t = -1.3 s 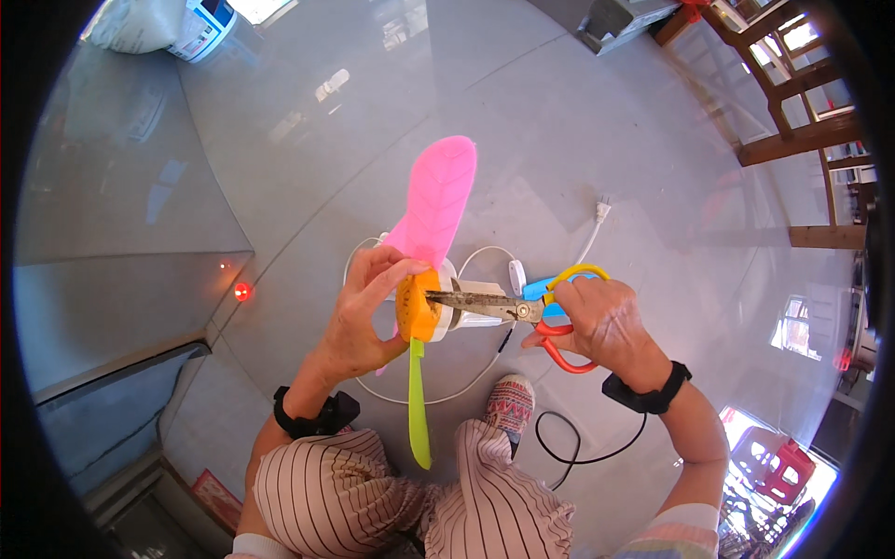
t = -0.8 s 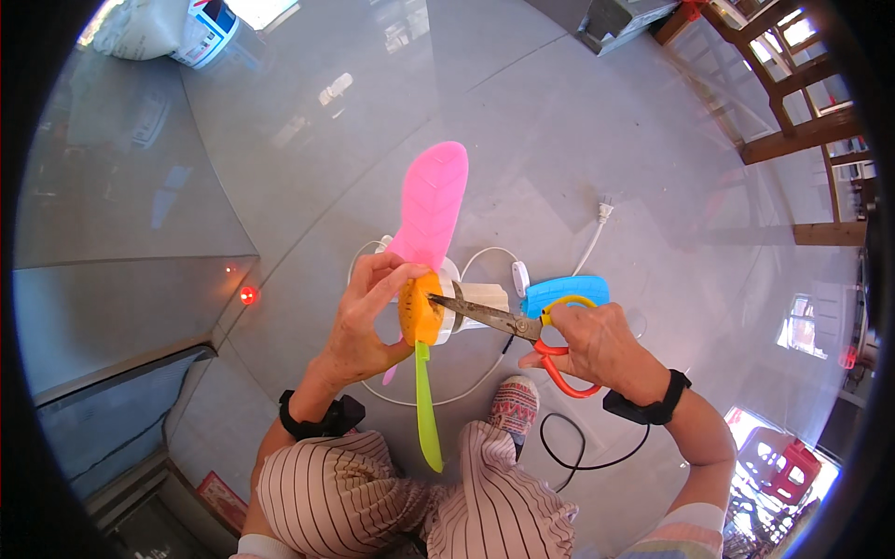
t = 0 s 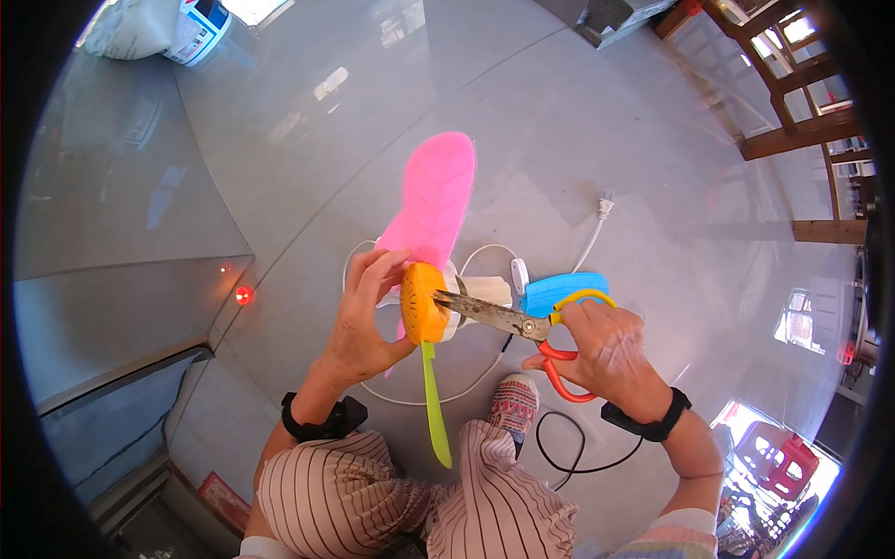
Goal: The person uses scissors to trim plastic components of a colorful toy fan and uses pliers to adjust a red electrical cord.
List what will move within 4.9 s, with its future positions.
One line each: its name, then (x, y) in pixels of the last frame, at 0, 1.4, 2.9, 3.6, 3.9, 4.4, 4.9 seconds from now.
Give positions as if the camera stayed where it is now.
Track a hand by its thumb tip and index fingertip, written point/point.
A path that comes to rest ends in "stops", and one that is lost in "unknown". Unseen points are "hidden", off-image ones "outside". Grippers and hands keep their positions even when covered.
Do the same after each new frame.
scissors with red and yellow handles: (530, 327) (527, 320) (517, 307) (529, 339) (521, 341) (524, 331) (531, 329)
left hand: (427, 330)/(413, 254) (420, 348)/(407, 260) (430, 344)/(413, 274) (445, 338)/(412, 282) (441, 334)/(399, 280) (437, 334)/(401, 278) (430, 328)/(391, 271)
right hand: (531, 367)/(572, 327) (539, 355)/(584, 326) (537, 345)/(561, 289) (538, 371)/(585, 341) (528, 367)/(579, 344) (532, 373)/(566, 328) (532, 379)/(580, 336)

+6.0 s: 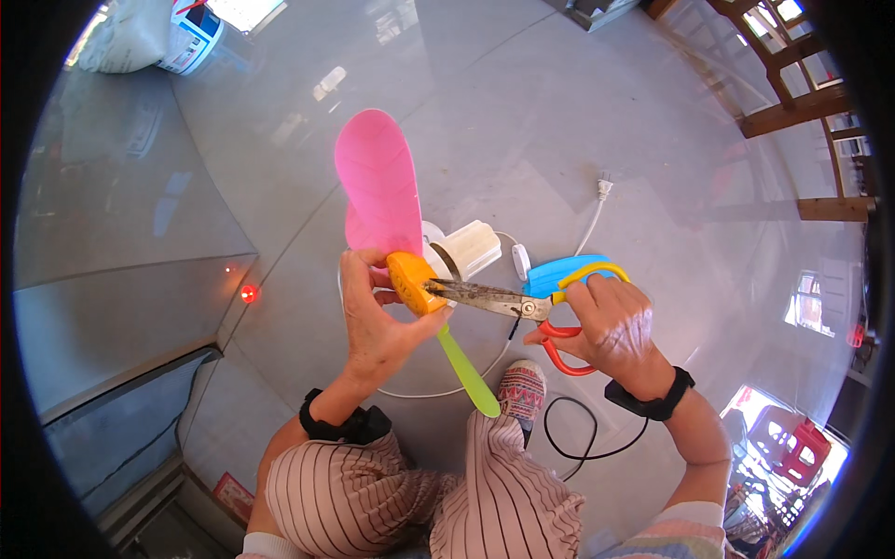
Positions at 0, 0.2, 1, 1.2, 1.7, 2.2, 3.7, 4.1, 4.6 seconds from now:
scissors with red and yellow handles: (529, 307) (526, 307) (524, 300) (519, 300) (528, 301) (523, 303) (593, 350) stops
blue plastic fan blade: (565, 274) (565, 274) (565, 274) (565, 274) (565, 274) (565, 274) (528, 282) (392, 273) (355, 279)
small fan with pink and green blades and orange hub: (417, 284) (419, 286) (418, 290) (415, 289) (421, 289) (417, 290) (382, 275) (386, 277) (390, 271)
left hand: (443, 308)/(395, 258) (445, 312)/(401, 260) (434, 325)/(414, 265) (432, 323)/(412, 265) (437, 323)/(419, 261) (431, 328)/(418, 260) (405, 300)/(370, 252) (417, 305)/(374, 252) (419, 297)/(375, 245)
right hand: (535, 337)/(581, 304) (532, 340)/(573, 306) (540, 334)/(565, 282) (537, 339)/(559, 283) (538, 332)/(572, 288) (543, 345)/(564, 301) (554, 317)/(565, 257) (489, 302)/(446, 204) (464, 260)/(385, 229)

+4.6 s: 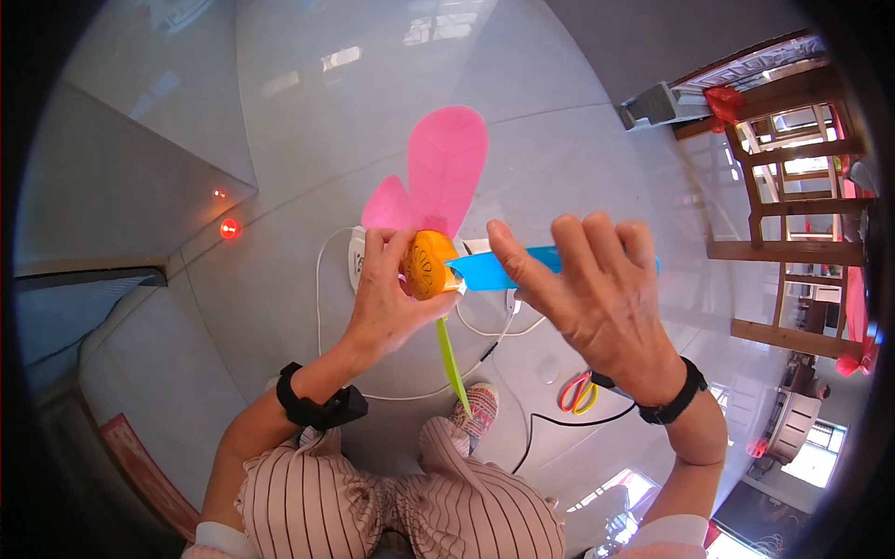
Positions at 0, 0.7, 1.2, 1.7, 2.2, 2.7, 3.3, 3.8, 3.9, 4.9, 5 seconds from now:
blue plastic fan blade: (538, 266) (529, 253) (517, 248) (528, 230) (562, 210) (556, 233) (579, 254) (573, 260) (574, 257) (569, 262) (564, 263)
small fan with pink and green blades and orange hub: (431, 264) (445, 258) (448, 256) (432, 279) (438, 276) (427, 262) (436, 267) (434, 268) (433, 268) (436, 271) (429, 267)
left hand: (450, 298)/(424, 235) (465, 284)/(438, 234) (462, 279)/(433, 231) (467, 267)/(486, 226) (468, 249)/(468, 246) (429, 274)/(404, 206) (452, 295)/(417, 233) (452, 297)/(416, 238) (453, 295)/(416, 239) (455, 296)/(420, 245) (453, 289)/(415, 247)
right hand: (548, 280)/(515, 231) (549, 263)/(503, 216) (551, 254)/(496, 212) (527, 256)/(449, 207) (500, 299)/(521, 268) (486, 255)/(495, 230) (499, 275)/(507, 249) (486, 283)/(491, 258) (487, 280)/(491, 256) (479, 282)/(473, 266) (468, 285)/(465, 270)

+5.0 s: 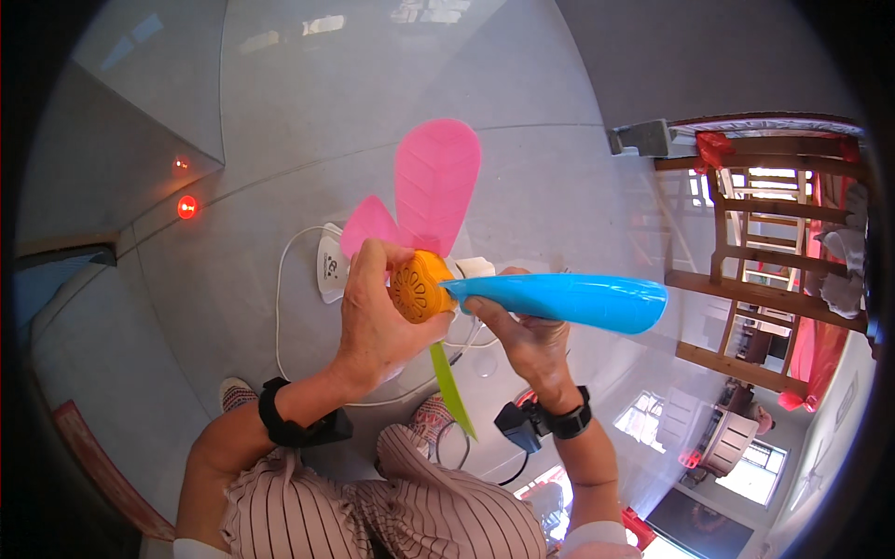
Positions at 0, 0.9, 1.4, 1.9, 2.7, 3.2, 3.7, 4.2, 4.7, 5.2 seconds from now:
scissors with red and yellow handles: (530, 415) (530, 415) (530, 415) (530, 415) (530, 415) (559, 387) (599, 377) (613, 380) (603, 369) (615, 369)
blue plastic fan blade: (559, 299) (565, 308) (559, 293) (561, 297) (538, 341) (519, 347) stops
small fan with pink and green blades and orange hub: (421, 286) (432, 288) (431, 291) (423, 287) (398, 277) (399, 275) (412, 281) stops
left hand: (444, 312)/(408, 263) (447, 312)/(420, 260) (446, 315)/(420, 265) (442, 318)/(404, 244) (408, 313)/(388, 246) (410, 313)/(394, 244) (426, 319)/(408, 252) stops
right hand: (465, 314)/(464, 299) (485, 312)/(488, 304) (488, 307)/(495, 280) (475, 307)/(482, 277) (500, 341)/(491, 342) (515, 408)/(535, 408) (539, 394)/(546, 388) (487, 379)/(531, 353) (494, 381)/(539, 358) (502, 372)/(542, 359)

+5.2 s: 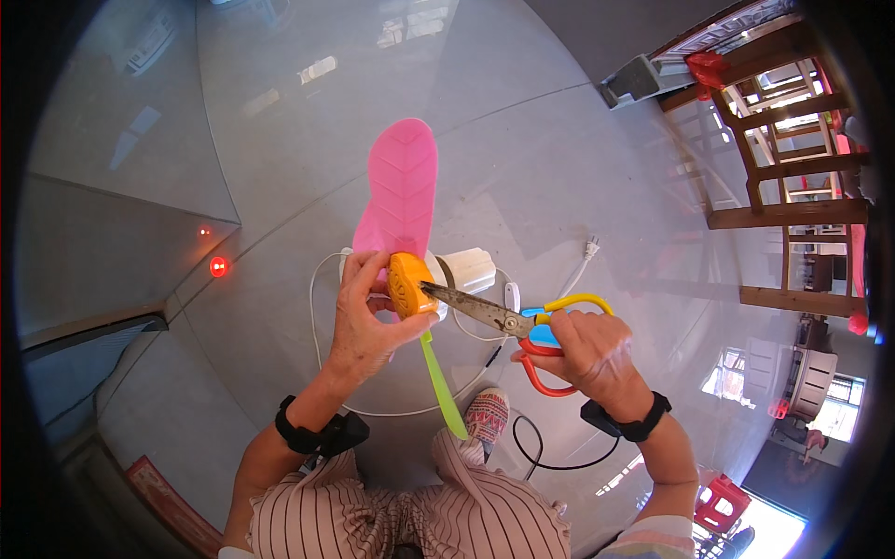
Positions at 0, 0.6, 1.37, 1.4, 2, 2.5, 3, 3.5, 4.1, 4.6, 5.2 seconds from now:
scissors with red and yellow handles: (513, 323) (517, 316) (519, 311) (520, 311) (525, 319) (517, 315) (517, 306) (521, 303) (378, 455) (428, 474) (250, 375)
left hand: (435, 317)/(403, 256) (433, 313)/(400, 255) (432, 311)/(398, 254) (432, 311)/(398, 254) (435, 313)/(403, 251) (437, 312)/(404, 252) (435, 311)/(402, 249) (439, 314)/(404, 253) (340, 329)/(346, 307) (355, 406)/(369, 380) (277, 434)/(330, 400)
right hand: (523, 356)/(560, 335) (529, 364)/(556, 323) (532, 356)/(561, 324) (532, 356)/(560, 325) (528, 358)/(563, 327) (525, 346)/(563, 324) (533, 348)/(556, 311) (523, 356)/(554, 321) (411, 491)/(431, 475) (441, 530)/(481, 499) (270, 379)/(282, 418)

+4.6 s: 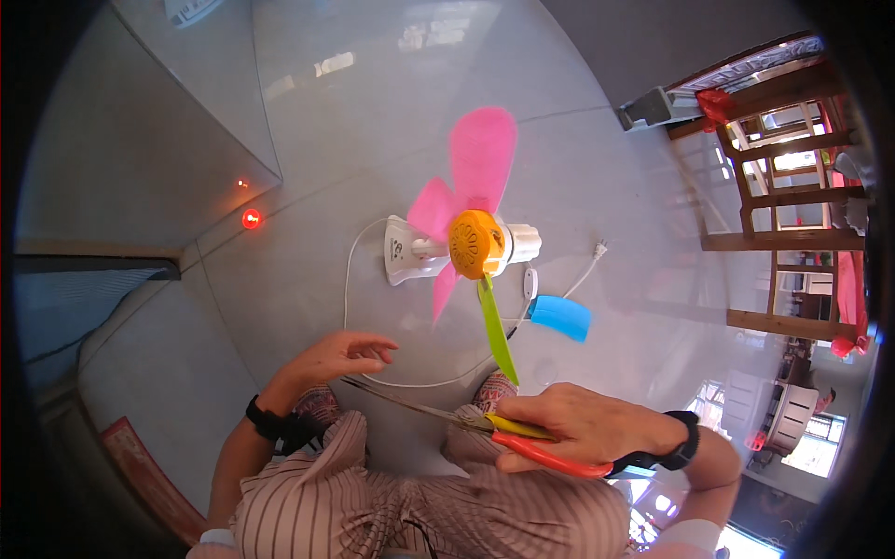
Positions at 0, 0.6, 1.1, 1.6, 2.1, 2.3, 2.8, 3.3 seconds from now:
scissors with red and yellow handles: (471, 421) (293, 323) (270, 264) (267, 258) stops
left hand: (377, 369)/(392, 346) (296, 390)/(354, 360) (275, 286)/(281, 288) (275, 280)/(279, 279) stops
right hand: (497, 466)/(525, 442) (305, 326)/(308, 371) (287, 262)/(276, 297) (287, 253)/(272, 284) stops

